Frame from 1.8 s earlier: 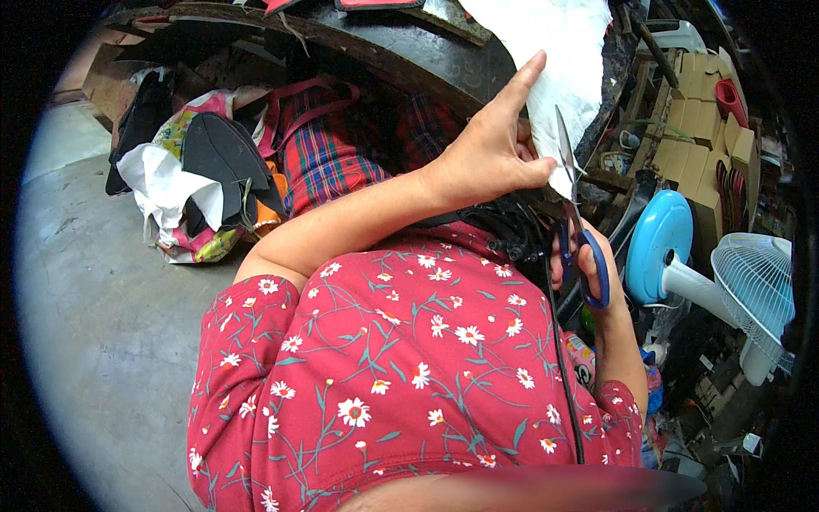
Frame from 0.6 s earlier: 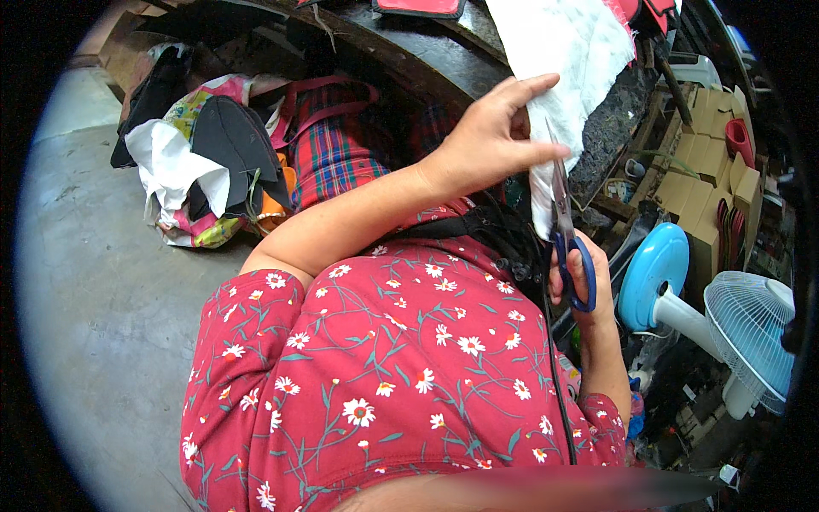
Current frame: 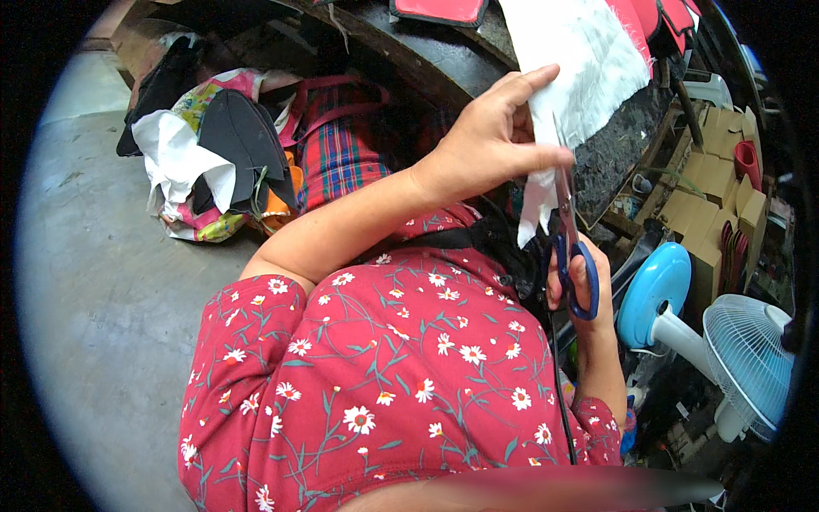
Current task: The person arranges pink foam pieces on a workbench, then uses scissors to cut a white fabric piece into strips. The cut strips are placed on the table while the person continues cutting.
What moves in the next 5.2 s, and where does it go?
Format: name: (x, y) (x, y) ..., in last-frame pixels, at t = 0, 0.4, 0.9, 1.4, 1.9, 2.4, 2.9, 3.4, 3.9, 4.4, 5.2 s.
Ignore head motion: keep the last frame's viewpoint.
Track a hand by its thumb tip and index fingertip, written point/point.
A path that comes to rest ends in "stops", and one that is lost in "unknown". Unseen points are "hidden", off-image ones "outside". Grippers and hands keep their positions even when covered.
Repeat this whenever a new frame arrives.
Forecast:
blue-handled scissors: (567, 220) (562, 204) (562, 182) (588, 178) (583, 198) (564, 200) (561, 194) (561, 182) (564, 176) (568, 163) (561, 152)
large white fabric piece: (576, 74) (584, 66) (589, 62) (589, 18) (581, 27) (589, 76) (583, 71) (582, 70) (584, 68) (583, 62) (581, 57)
left hand: (555, 156)/(547, 63) (559, 161)/(552, 59) (555, 137)/(545, 36) (557, 110)/(556, 1) (506, 27)/outside (546, 122)/(551, 41) (552, 143)/(552, 29) (554, 88)/(551, 14) (554, 86)/(549, 9) (550, 101)/outside (541, 64)/outside
right hand: (574, 257)/(555, 261) (570, 242)/(546, 244) (577, 224)/(543, 227) (605, 233)/(562, 225) (592, 265)/(565, 255) (570, 244)/(546, 244) (573, 251)/(540, 242) (572, 239)/(541, 234) (577, 226)/(545, 231) (588, 222)/(549, 219) (575, 204)/(544, 206)

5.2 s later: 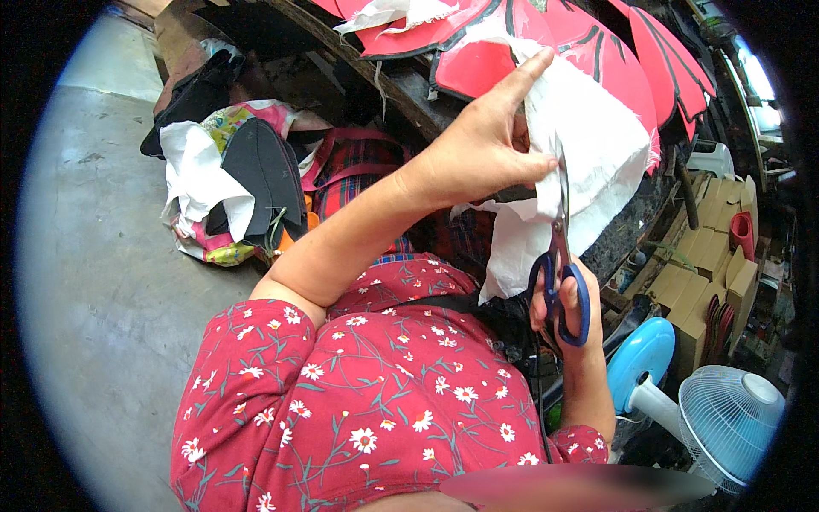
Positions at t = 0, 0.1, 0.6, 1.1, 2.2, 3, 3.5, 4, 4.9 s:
blue-handled scissors: (559, 234) (560, 227) (547, 221) (552, 221) (556, 208) (554, 172) (543, 129) (535, 103) (555, 71)
large white fabric piece: (586, 156) (589, 159) (574, 155) (579, 155) (576, 155) (569, 156) (567, 148) (565, 147) (548, 160)
long white fabric strip: hidden hidden hidden hidden hidden hidden (484, 132) (475, 109) outside
left hand: (554, 161)/(547, 60) (554, 175)/(546, 64) (534, 154)/(515, 67) (532, 169)/(515, 48) (532, 133)/(502, 39) (529, 142)/(503, 32) (514, 73)/outside (503, 60)/(454, 2) unknown
right hand: (567, 278)/(540, 279) (573, 268)/(538, 268) (555, 258)/(538, 271) (571, 263)/(531, 259) (576, 257)/(540, 255) (580, 216)/(553, 235) (566, 158)/(547, 187) (557, 127)/(538, 165) (584, 97)/(544, 118)

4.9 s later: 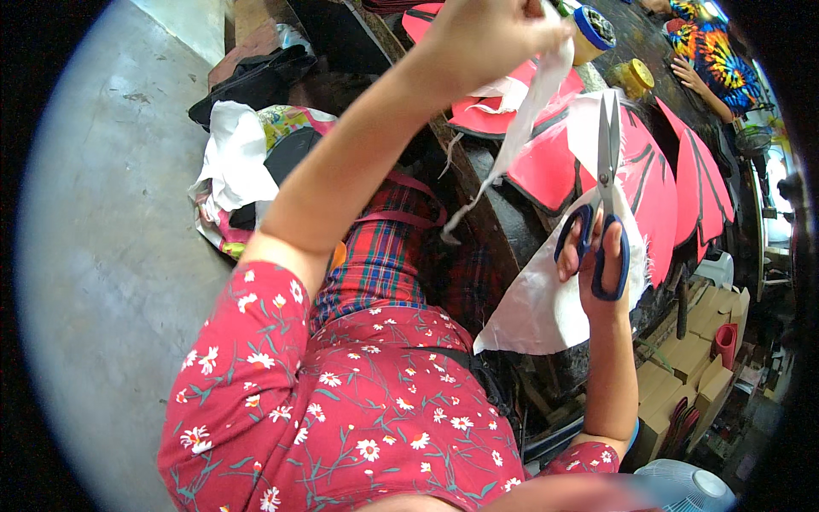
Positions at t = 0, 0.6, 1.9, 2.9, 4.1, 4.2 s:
blue-handled scissors: (604, 189) (623, 288) (640, 250) (638, 310) (684, 236) (690, 231)
large white fabric piece: (572, 262) (572, 262) (572, 262) (575, 262) (553, 211) (555, 208)
long white fabric strip: (525, 122) (479, 106) (465, 199) stops
small frayed white fabric scrap: (499, 93) (499, 93) (511, 49) hidden hidden hidden
left hand: (562, 24)/outside outside outside (566, 167)/(561, 126) (480, 227)/(470, 211) (481, 240)/(469, 224)
right hand: (621, 221)/(581, 226) (621, 335)/(588, 311) (633, 278)/(607, 266) (603, 315)/(621, 320) (641, 245)/(650, 245) (647, 240)/(657, 240)

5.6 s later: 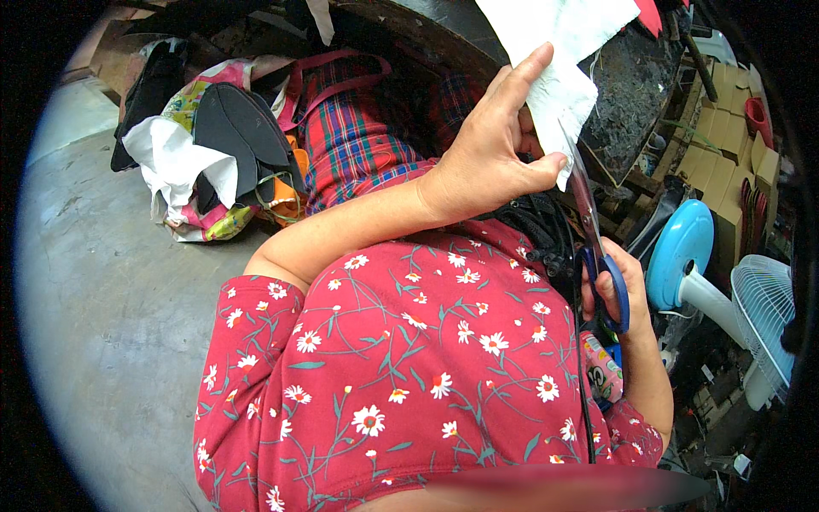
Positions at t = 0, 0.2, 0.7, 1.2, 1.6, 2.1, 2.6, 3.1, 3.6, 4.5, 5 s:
blue-handled scissors: (590, 223) (589, 209) (584, 215) (586, 211) (590, 196) (589, 192) (588, 185) (586, 187) (582, 181) (586, 154) (583, 130)
large white fabric piece: (557, 58) (563, 57) (559, 62) (572, 59) (589, 65) (592, 53) (593, 44) (588, 45) (582, 55) (591, 44) (587, 24)
left hand: (564, 164)/(541, 45) (567, 180)/(549, 53) (561, 133)/(547, 52) (559, 137)/(541, 44) (570, 154)/(555, 49) (573, 146)/(550, 32) (577, 130)/(551, 16) (566, 109)/(538, 5) (555, 95)/(535, 10) (563, 105)/outside (553, 72)/outside
right hand: (600, 276)/(583, 269) (597, 266)/(582, 261) (585, 259)/(579, 260) (587, 257)/(581, 261) (597, 249)/(582, 253) (595, 239)/(578, 244) (595, 235)/(575, 236) (595, 235)/(576, 236) (591, 229)/(575, 233) (602, 206)/(574, 212) (600, 184)/(570, 184)

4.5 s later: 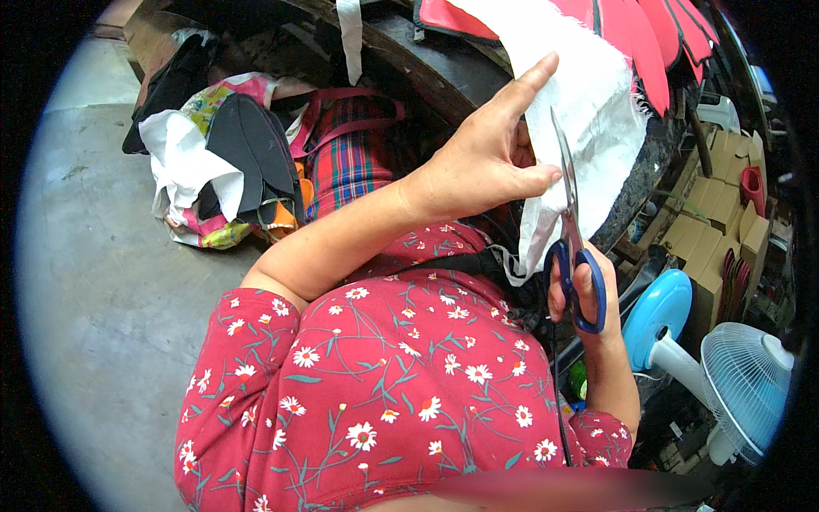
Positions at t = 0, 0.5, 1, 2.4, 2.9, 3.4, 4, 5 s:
blue-handled scissors: (571, 220) (571, 199) (567, 186) (564, 122) (550, 90) (542, 58) (521, 16) (613, 66)
large white fabric piece: (589, 122) (586, 100) (584, 86) (559, 61) (547, 63) (533, 48) (489, 77) (489, 77)
long white fabric strip: hidden hidden hidden (485, 172) (460, 124) (455, 117) (456, 93) outside
left hand: (556, 177)/(552, 68) (552, 148)/(541, 37) (551, 127)/(536, 16) (540, 75)/outside (514, 46)/outside (510, 50)/outside (490, 55)/outside outside
right hand: (580, 266)/(554, 270) (579, 247)/(553, 245) (576, 232)/(551, 232) (584, 172)/(552, 185) (577, 133)/(550, 149) (551, 88)/(549, 116) (535, 33)/(540, 74) (622, 102)/(576, 89)

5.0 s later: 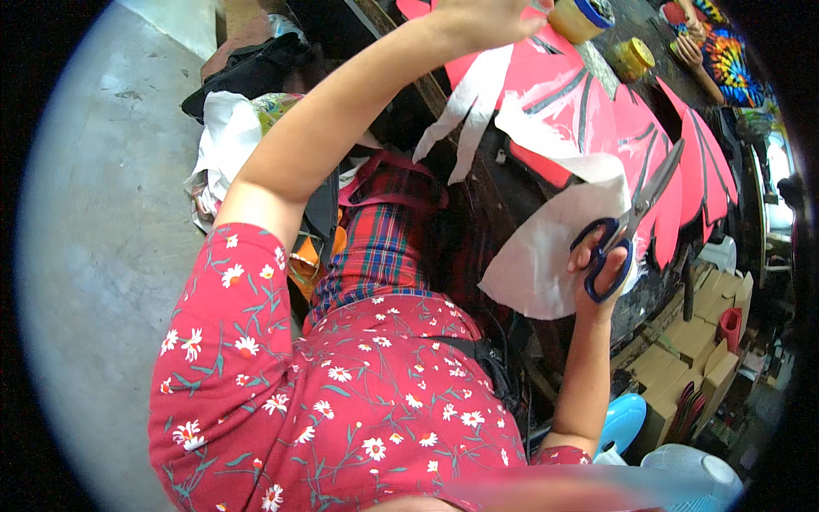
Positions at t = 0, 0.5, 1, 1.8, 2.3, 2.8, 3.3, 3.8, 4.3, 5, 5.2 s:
blue-handled scissors: (628, 223) (654, 283) (613, 293) (614, 292) (569, 365) (552, 378) (550, 377) (549, 377) (551, 378) (547, 387) (545, 395)
large white fabric piece: (561, 230) (584, 261) (595, 265) (554, 232) (563, 246) (567, 267) (572, 278) (572, 289) (575, 299) (575, 315) (569, 304)
long white fabric strip: (481, 113) (475, 188) stops
left hand: (534, 18)/outside (527, 172)/(548, 155) (608, 143)/(625, 136) (483, 288)/(490, 283) (537, 297)/(563, 256) (540, 325)/(575, 249) (540, 347)/(575, 270) (547, 336)/(567, 257) (542, 356)/(571, 274) (543, 353)/(567, 271) (544, 345)/(564, 273)
right hand: (626, 255)/(595, 231) (646, 298)/(626, 291) (598, 301)/(594, 306) (600, 305)/(592, 302) (572, 400)/(551, 391) (544, 410)/(537, 411) (546, 414)/(529, 411) (542, 414)/(530, 411) (547, 412)/(531, 410) (547, 419)/(528, 415) (546, 423)/(527, 425)

